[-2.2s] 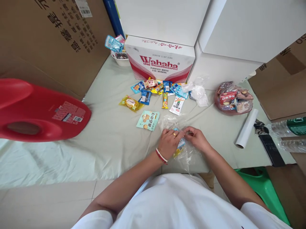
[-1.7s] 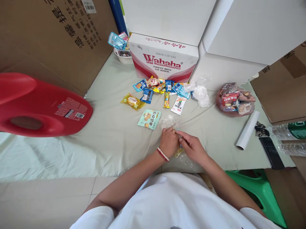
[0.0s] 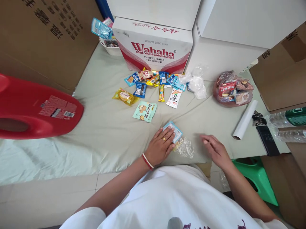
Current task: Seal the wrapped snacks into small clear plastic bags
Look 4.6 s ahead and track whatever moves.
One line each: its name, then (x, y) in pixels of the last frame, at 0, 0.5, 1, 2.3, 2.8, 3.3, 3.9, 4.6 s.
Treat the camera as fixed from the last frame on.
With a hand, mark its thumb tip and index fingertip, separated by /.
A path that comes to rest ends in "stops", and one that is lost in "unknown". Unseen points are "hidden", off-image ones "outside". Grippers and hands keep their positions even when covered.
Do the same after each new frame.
blue and yellow snack packet bundle: (174, 135) (172, 134) (167, 135) (257, 72) (249, 74) (242, 76) stops
clear plastic wrap: (182, 144) (182, 142) (167, 136) (257, 72) (249, 74) (242, 76) stops
left hand: (173, 145)/(177, 135) (172, 143)/(178, 135) (161, 137)/(162, 130) (143, 148)/(148, 145) unknown
right hand: (200, 145)/(194, 142) (185, 140)/(187, 139) (170, 129)/(165, 129) (268, 72)/(266, 70) unknown

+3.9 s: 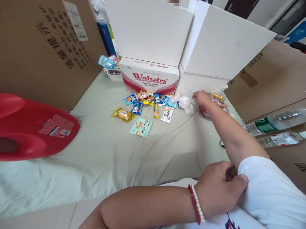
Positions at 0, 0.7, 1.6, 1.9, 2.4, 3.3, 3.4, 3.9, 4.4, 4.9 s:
clear plastic wrap: (181, 97) (181, 94) (190, 107) (180, 139) (172, 137) (172, 147) (169, 148) (168, 149) (166, 149) (167, 123)
left hand: (251, 181)/(243, 178) (236, 220)/(227, 198) (206, 149)/(208, 157) (181, 134)/(178, 138) (159, 139)/(155, 142) (160, 140)/(156, 147) (159, 138)/(156, 145) (152, 138)/(150, 144) (153, 138)/(150, 144) (135, 121)/(131, 127)
right hand: (196, 99)/(193, 98) (174, 99)/(173, 99) (194, 109)/(197, 112) (185, 144)/(185, 145) (190, 141)/(191, 142) (167, 142)/(162, 135) (164, 143)/(162, 142) (170, 135)/(168, 135) (163, 144)/(160, 145) (192, 115)/(193, 115)

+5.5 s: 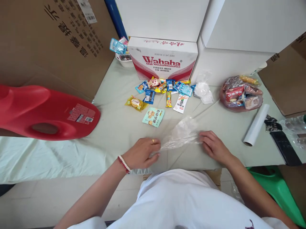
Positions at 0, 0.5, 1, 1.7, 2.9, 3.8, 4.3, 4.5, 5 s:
clear plastic wrap: (181, 135) (179, 135) (180, 136) (191, 142) (186, 137) stops
light blue snack packet: (184, 89) (184, 89) (184, 89) (184, 89) (177, 86) (141, 85) (143, 91) (138, 87) (179, 132)
blue snack packet with orange picture: (142, 87) (142, 87) (142, 87) (142, 87) (142, 87) (142, 87) (141, 92) (138, 89) (178, 134)
left hand: (160, 155)/(156, 158) (173, 133)/(169, 136) (152, 126)/(156, 132) (172, 137)/(175, 126) (171, 137)/(168, 125) (171, 138)/(169, 126) (171, 137)/(168, 126) stops
right hand: (204, 143)/(198, 143) (186, 133)/(186, 130) (206, 129)/(205, 132) (198, 123)/(200, 114) (181, 86)/(181, 83) (139, 83)/(137, 80) (141, 88)/(136, 88) (142, 86)/(137, 82) (179, 140)/(175, 137)

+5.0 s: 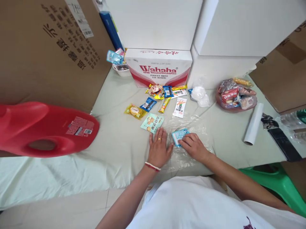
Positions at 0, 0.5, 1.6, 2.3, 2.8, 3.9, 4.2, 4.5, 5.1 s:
clear plastic wrap: (189, 141) (184, 142) (180, 129) (185, 135) (185, 135) (175, 135) (179, 132) (221, 120) (237, 101)
light blue snack packet: (180, 137) (182, 138) (183, 135) (182, 135) (180, 135) (175, 135) (179, 132) (221, 120) (238, 101)
left hand: (171, 143)/(167, 131) (166, 174)/(169, 157) (176, 141)/(184, 136) (164, 142)/(172, 138) (168, 139)/(168, 141) (167, 140)/(169, 134) (173, 132)/(171, 131) (167, 141)/(164, 140) (163, 149)/(163, 148)
right hand: (181, 145)/(177, 142) (203, 158)/(199, 159) (175, 116)/(173, 111) (184, 145)/(185, 148) (183, 145)/(174, 144) (175, 132)/(173, 134) (171, 144)/(173, 135) (231, 120)/(223, 116) (242, 96)/(237, 97)

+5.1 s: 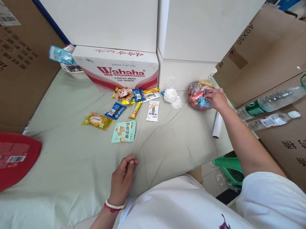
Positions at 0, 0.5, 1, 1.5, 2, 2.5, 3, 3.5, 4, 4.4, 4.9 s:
clear plastic wrap: (204, 102) (197, 103) (205, 104) stops
light blue snack packet: (204, 102) (197, 103) (205, 104) stops
clear plastic wrap: (170, 84) (170, 84) (165, 106) (158, 144) (159, 140) (151, 146) (154, 147) (155, 146) (145, 141) (143, 151) (145, 153)
left hand: (134, 160)/(135, 158) (130, 170)/(133, 167) (120, 182)/(125, 179) (156, 142)/(155, 138) (147, 138)/(143, 142) (142, 136)/(139, 140) (156, 147)/(153, 149) (155, 144)/(154, 151) (125, 144)/(128, 152) (134, 149)/(134, 154) (129, 155)/(132, 146)
right hand: (207, 97)/(204, 98) (199, 97)/(197, 92) unknown

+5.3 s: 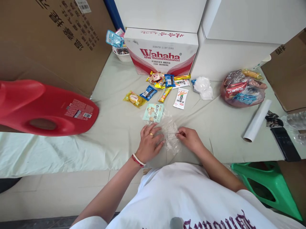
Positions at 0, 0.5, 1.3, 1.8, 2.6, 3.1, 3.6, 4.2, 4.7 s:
clear plastic wrap: (171, 134) (174, 131) (175, 131) (177, 130) (174, 131) (175, 133) (174, 138) (184, 128) (190, 125)
left hand: (161, 140)/(164, 138) (164, 137)/(168, 137) (183, 125)/(181, 131) (183, 128)/(183, 132) (150, 123)/(146, 124) (174, 153)/(179, 150) (167, 151)/(170, 145) (157, 141)/(153, 131) (160, 138)/(161, 131)
right hand: (177, 134)/(179, 135) (186, 134)/(186, 134) (188, 139)/(186, 141) (186, 131)/(187, 133) (198, 127)/(199, 128) (199, 127)/(201, 131) (188, 137)/(184, 130) (202, 105)/(203, 104) (168, 132)/(164, 127)

